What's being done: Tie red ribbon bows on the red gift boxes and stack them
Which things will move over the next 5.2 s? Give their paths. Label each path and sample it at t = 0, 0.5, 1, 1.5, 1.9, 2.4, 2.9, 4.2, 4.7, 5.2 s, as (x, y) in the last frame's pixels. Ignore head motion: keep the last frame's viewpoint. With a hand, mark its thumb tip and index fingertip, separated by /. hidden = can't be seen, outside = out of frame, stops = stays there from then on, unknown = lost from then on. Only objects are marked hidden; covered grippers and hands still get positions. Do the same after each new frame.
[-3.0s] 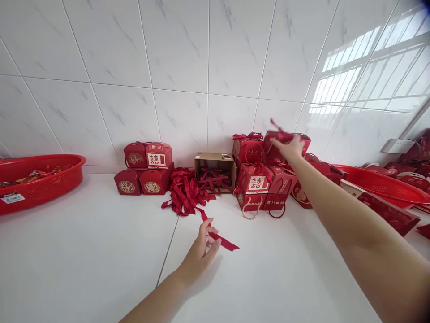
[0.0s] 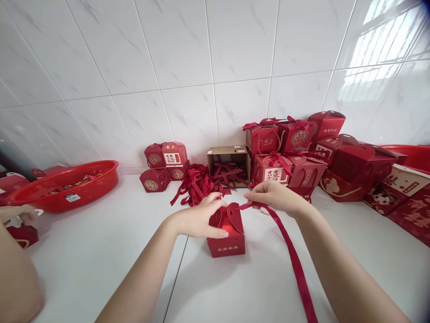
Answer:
red gift box with gold lettering: (226, 233) (223, 232) (223, 234) (223, 234) (224, 236) (224, 236) (224, 237) (226, 234) (235, 235) (238, 239)
red satin ribbon: (288, 242) (281, 242) (283, 245) (283, 244) (285, 247) (287, 247) (286, 247) (240, 234) (254, 225) (256, 239)
left hand: (226, 235)/(229, 209) (229, 213)/(231, 214) (229, 212)/(233, 214) (229, 213)/(230, 216) (224, 208)/(225, 210) (228, 217)/(232, 217) (229, 216)/(232, 219) (220, 217)/(221, 210) (223, 209)/(227, 200) (222, 215)/(229, 201)
right hand: (243, 196)/(251, 208) (235, 203)/(245, 214) (235, 203)/(243, 214) (233, 206)/(239, 217) (237, 210)/(241, 209) (237, 217)/(236, 206) (235, 219)/(231, 214) (272, 167)/(268, 174) (256, 179)/(257, 190) (231, 209)/(236, 215)

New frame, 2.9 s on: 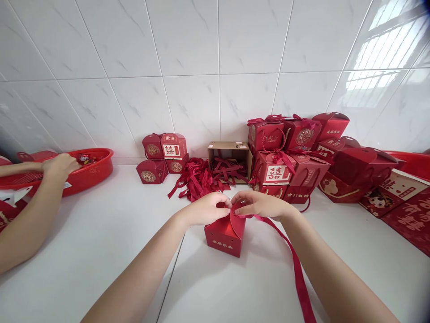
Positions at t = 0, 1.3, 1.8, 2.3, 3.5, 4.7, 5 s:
red gift box with gold lettering: (225, 232) (227, 229) (236, 231) (239, 235) (242, 237) (242, 235) (242, 245)
red satin ribbon: (289, 244) (247, 229) (261, 221) (258, 236) (260, 241) (243, 222) (242, 225)
left hand: (231, 211)/(234, 214) (222, 212)/(222, 205) (226, 203)/(229, 195) (224, 209)/(230, 196) (228, 208)/(232, 208) (231, 217)/(221, 217) (222, 223)/(215, 231)
right hand: (237, 214)/(232, 209) (285, 161)/(280, 168) (264, 174)/(265, 186) (233, 205)/(238, 211) (228, 209)/(234, 217) (247, 224)/(253, 213) (260, 228)/(264, 226)

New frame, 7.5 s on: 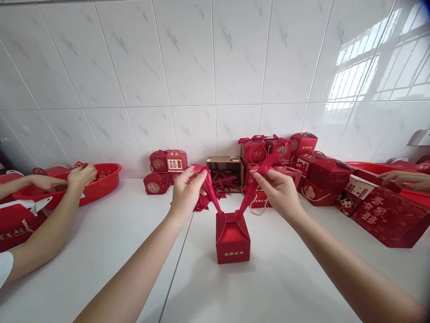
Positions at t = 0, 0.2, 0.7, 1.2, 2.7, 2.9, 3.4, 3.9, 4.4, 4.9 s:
red gift box with gold lettering: (232, 239) (232, 239) (232, 239) (232, 239) (232, 239) (234, 238) (235, 238) (235, 237) (236, 242) (239, 248)
red satin ribbon: (231, 215) (231, 216) (231, 215) (231, 213) (233, 225) (233, 225) (231, 226) (233, 226) (233, 229) (235, 233)
left hand: (207, 171)/(206, 176) (209, 166)/(208, 172) (215, 164)/(217, 172) (228, 179)/(225, 183) (207, 224)/(207, 220) (220, 228)/(219, 220) (222, 228)/(219, 220) (224, 229)/(206, 235) (225, 229)/(228, 236) (227, 238)/(237, 231)
right hand: (254, 175)/(253, 179) (250, 169)/(254, 181) (245, 158)/(243, 166) (231, 177)/(224, 180) (264, 217)/(262, 206) (239, 234)/(240, 208) (238, 233)/(238, 210) (253, 219)/(260, 220) (247, 218)/(250, 227) (233, 236)/(233, 238)

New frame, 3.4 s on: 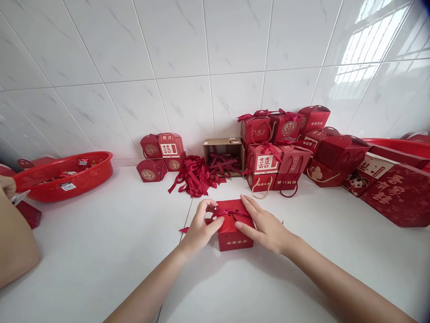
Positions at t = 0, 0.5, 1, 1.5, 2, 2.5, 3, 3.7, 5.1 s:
red gift box with gold lettering: (235, 226) (235, 225) (236, 233) (240, 237) (236, 235) (237, 236) (236, 238) (231, 233) (266, 134)
red satin ribbon: (231, 214) (233, 214) (233, 217) (235, 221) (237, 218) (232, 219) (227, 222) (229, 218) (262, 117)
left hand: (221, 216)/(217, 208) (223, 218)/(203, 224) (223, 219)/(227, 226) (226, 227)/(238, 219) (227, 225)/(238, 227) (218, 215)/(220, 219) (225, 209)/(225, 224) (214, 213)/(208, 217) (222, 217)/(219, 201)
right hand: (239, 221)/(239, 196) (255, 206)/(263, 206) (249, 206)/(252, 215) (233, 225)/(233, 227) (242, 226)/(245, 228) (248, 223)/(250, 226) (240, 219)/(240, 221) (252, 222)/(253, 226) (272, 128)/(281, 120)

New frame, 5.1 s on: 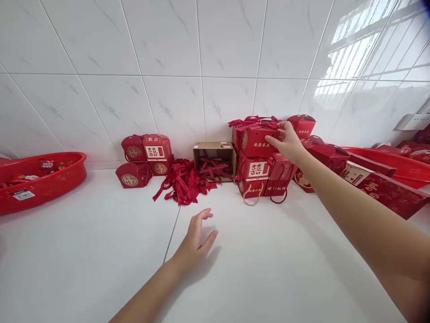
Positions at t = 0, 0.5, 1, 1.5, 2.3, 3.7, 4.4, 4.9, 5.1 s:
red satin ribbon: hidden hidden hidden hidden (212, 223) (193, 225) (211, 220) (216, 213) (218, 218)
left hand: (213, 230)/(210, 211) (214, 233)/(211, 212) (214, 233)/(211, 212) (206, 230)/(208, 218) (205, 222)/(209, 225) (150, 197)/(148, 196) (202, 214)/(194, 213) (209, 223)/(199, 217) (199, 245)/(194, 228)
right hand: (265, 137)/(274, 128) (270, 137)/(279, 129) (264, 139)/(273, 130) (268, 156)/(289, 130) (219, 216)/(212, 219) (232, 199)/(230, 203) (221, 208)/(221, 214) (236, 194)/(235, 194) (243, 194)/(245, 195)

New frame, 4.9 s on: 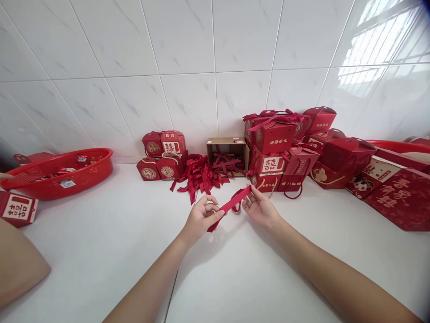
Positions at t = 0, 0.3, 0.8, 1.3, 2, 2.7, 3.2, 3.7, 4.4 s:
red satin ribbon: (232, 203) (234, 208) (241, 236) (235, 252) (230, 245) (231, 236) (257, 229) (262, 233) (262, 236)
red gift box with gold rope handle: (169, 168) (169, 168) (169, 168) (169, 168) (169, 168) (179, 163) (228, 213) (236, 219) (236, 216)
left hand: (226, 211)/(216, 206) (218, 229)/(213, 215) outside (209, 320)/(219, 299) (189, 179)/(182, 176) (182, 174)/(176, 159) (216, 231)/(213, 188) (243, 224)/(242, 213) (242, 220)/(237, 212)
right hand: (250, 187)/(249, 186) (257, 186)/(259, 187) (253, 190)/(253, 189) (247, 190)/(249, 191) (217, 211)/(223, 218) (220, 213)/(221, 217) (264, 169)/(265, 177) (266, 186)/(263, 192) (263, 188)/(261, 193)

